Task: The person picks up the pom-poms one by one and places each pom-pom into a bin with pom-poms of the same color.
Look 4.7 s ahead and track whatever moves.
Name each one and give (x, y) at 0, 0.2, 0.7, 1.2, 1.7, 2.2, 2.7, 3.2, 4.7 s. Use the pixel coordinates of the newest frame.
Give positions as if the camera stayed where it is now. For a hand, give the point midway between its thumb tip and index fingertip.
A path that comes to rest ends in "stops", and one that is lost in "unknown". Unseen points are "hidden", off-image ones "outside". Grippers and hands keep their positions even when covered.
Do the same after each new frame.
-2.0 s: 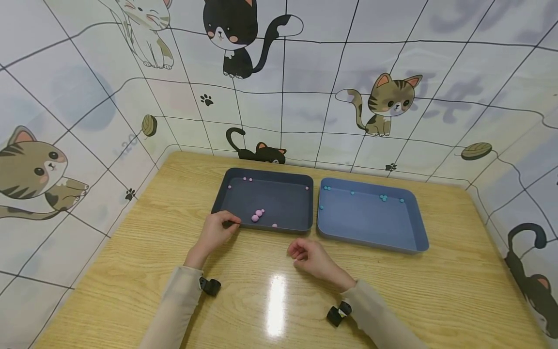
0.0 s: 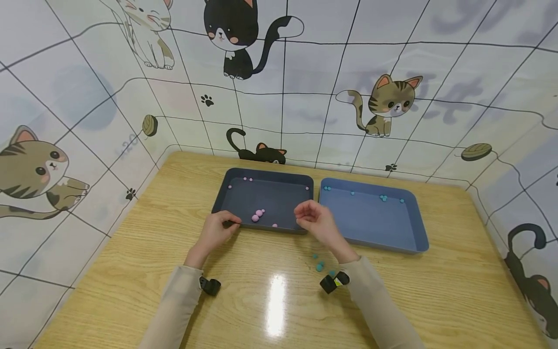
small pink pom-pom: (296, 220) (296, 217) (295, 210) (293, 205) (291, 202) (289, 197) (309, 193) stops
right hand: (299, 217) (300, 214) (299, 207) (296, 202) (295, 198) (292, 194) (291, 190) (295, 191) (317, 210)

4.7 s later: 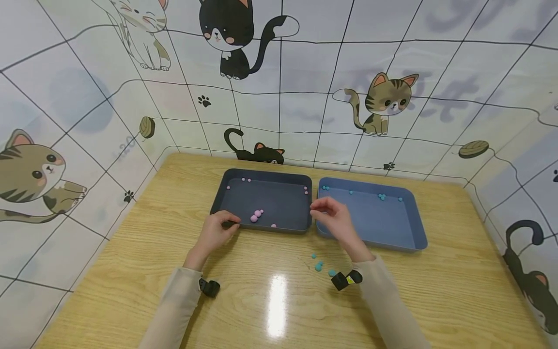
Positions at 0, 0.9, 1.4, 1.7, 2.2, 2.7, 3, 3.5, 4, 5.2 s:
left hand: (242, 224) (250, 225) (260, 226) (265, 227) (277, 230) (290, 236) (299, 242) (315, 254) (322, 255) (321, 255)
right hand: (315, 210) (343, 220) (365, 228) (376, 230) (394, 235) (403, 240) (403, 240) (400, 242) (396, 246) (396, 247)

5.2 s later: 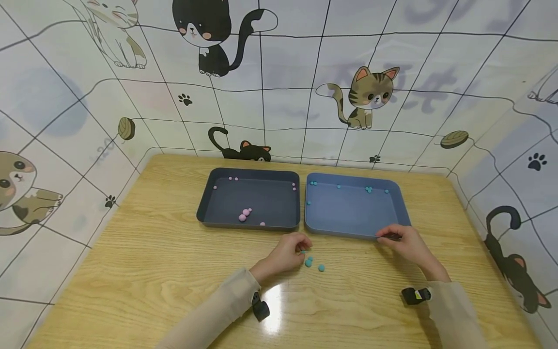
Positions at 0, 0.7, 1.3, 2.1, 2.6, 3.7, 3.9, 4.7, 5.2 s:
small teal pom-pom: (303, 252) (306, 250) (317, 239) (332, 218) (340, 204) (346, 193) hidden hidden hidden
left hand: (309, 251) (312, 250) (323, 237) (338, 215) (344, 203) (351, 190) (352, 191) (348, 193) (343, 199)

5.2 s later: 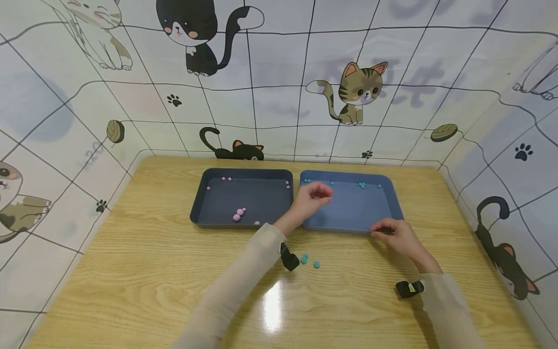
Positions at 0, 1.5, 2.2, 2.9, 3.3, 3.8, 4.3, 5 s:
large teal pom-pom: (303, 261) (303, 261) (304, 255) (304, 255) (304, 252) (309, 241) (317, 225) (327, 212)
left hand: (336, 196) (325, 236) (316, 251) (310, 251) (310, 248) (316, 237) (325, 221) (335, 210)

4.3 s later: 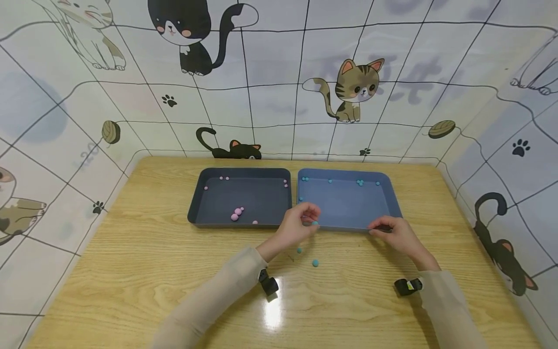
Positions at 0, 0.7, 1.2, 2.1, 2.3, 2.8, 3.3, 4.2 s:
large teal pom-pom: (315, 224) (325, 211) (334, 203) (339, 192) (338, 198) (337, 211) (336, 225) (336, 225)
left hand: (322, 220) (332, 208) (341, 200) (345, 190) (344, 189) (343, 189) (341, 193) (334, 210)

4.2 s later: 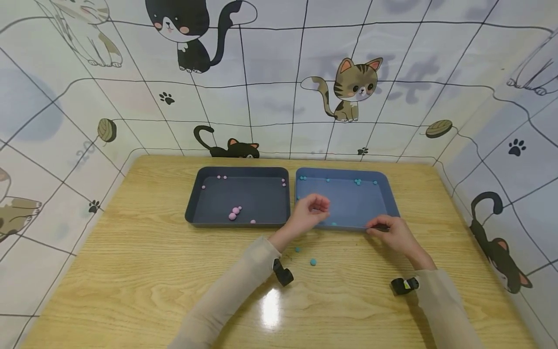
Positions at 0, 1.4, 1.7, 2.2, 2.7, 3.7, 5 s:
medium teal pom-pom: (297, 250) hidden hidden hidden hidden (298, 247) (315, 228)
left hand: (332, 209) (312, 237) (309, 240) (307, 246) (303, 245) (302, 247) (320, 228)

